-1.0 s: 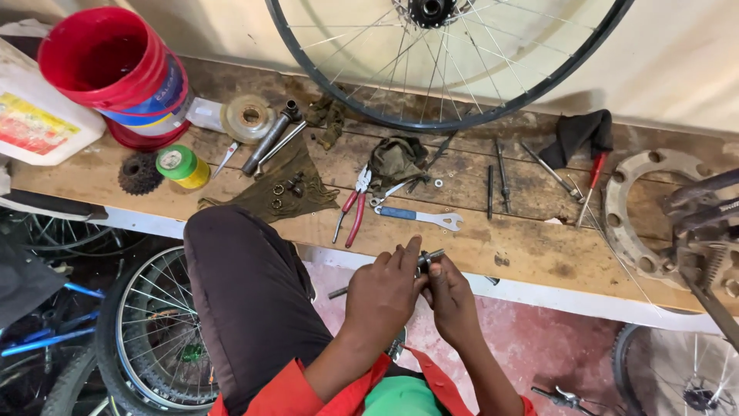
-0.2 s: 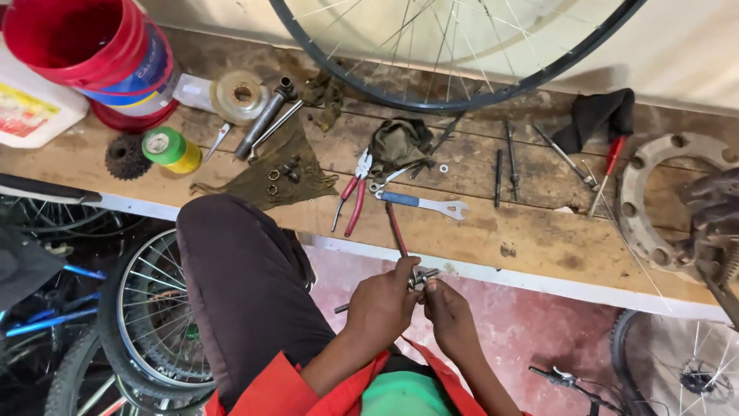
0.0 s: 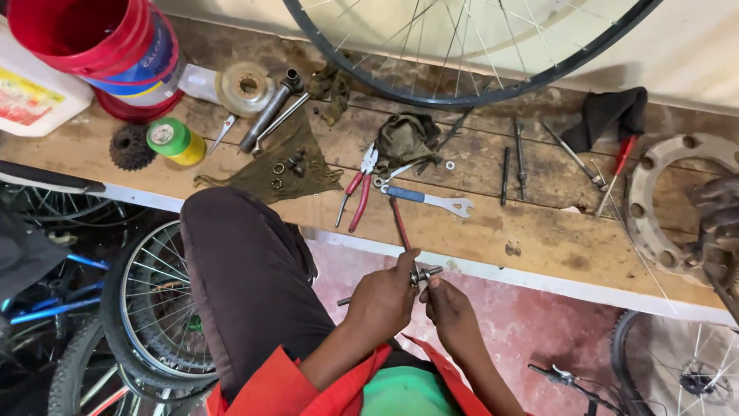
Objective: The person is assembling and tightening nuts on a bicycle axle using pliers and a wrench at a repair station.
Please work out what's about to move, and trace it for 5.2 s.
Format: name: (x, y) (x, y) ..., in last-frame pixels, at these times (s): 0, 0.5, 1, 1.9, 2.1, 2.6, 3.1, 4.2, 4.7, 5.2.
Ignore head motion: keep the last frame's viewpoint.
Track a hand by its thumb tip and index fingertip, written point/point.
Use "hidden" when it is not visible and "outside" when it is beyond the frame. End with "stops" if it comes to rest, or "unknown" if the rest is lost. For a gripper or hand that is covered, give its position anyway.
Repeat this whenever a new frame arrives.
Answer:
metal bicycle axle with nuts: (400, 283) (403, 276) (407, 277) (403, 256) (395, 250) (389, 244) (392, 235) (406, 258) (412, 264) (418, 273)
thin red-handled wrench: (402, 232) (402, 234) (407, 244) (384, 232) hidden hidden hidden hidden hidden hidden
small silver wrench: hidden (438, 278) (449, 279) (428, 257) (420, 257) (409, 249) (406, 245) (421, 262) (457, 265) (459, 267)
left hand: (413, 291)/(413, 250) (414, 284)/(416, 250) (411, 287)/(426, 258) (416, 277)/(412, 244) (407, 271)/(404, 240) (392, 263)/(399, 227) (389, 255)/(391, 213) (399, 272)/(412, 251) (406, 277)/(419, 257) (410, 288)/(423, 264)
right hand: (437, 279)/(424, 302) (428, 295)/(428, 280) (451, 287)/(450, 274) (407, 266)/(397, 236) (399, 262)/(394, 254) (408, 257)/(404, 259) (402, 247)/(391, 241) (414, 262)/(404, 257) (447, 276)/(452, 264) (433, 268)/(435, 262)

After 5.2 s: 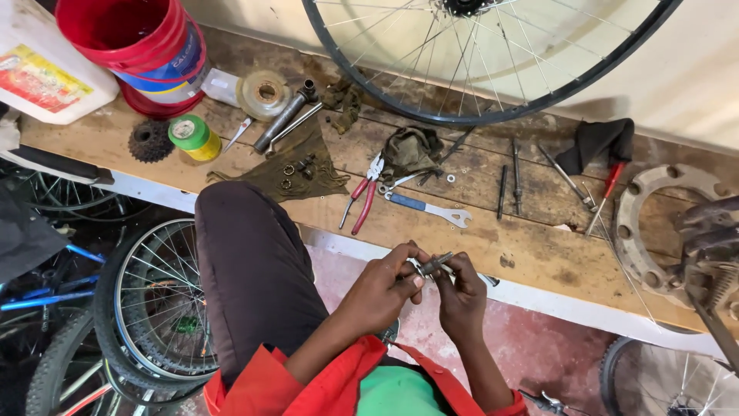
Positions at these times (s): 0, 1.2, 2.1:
metal bicycle axle with nuts: (420, 272) (437, 285) (464, 318)
thin red-handled wrench: hidden (417, 257) (440, 276)
left hand: (413, 285)/(425, 263) (434, 298)/(444, 277) (466, 327)/(472, 307)
right hand: (433, 272)/(435, 266) (459, 300)/(454, 285) (492, 323)/(487, 351)

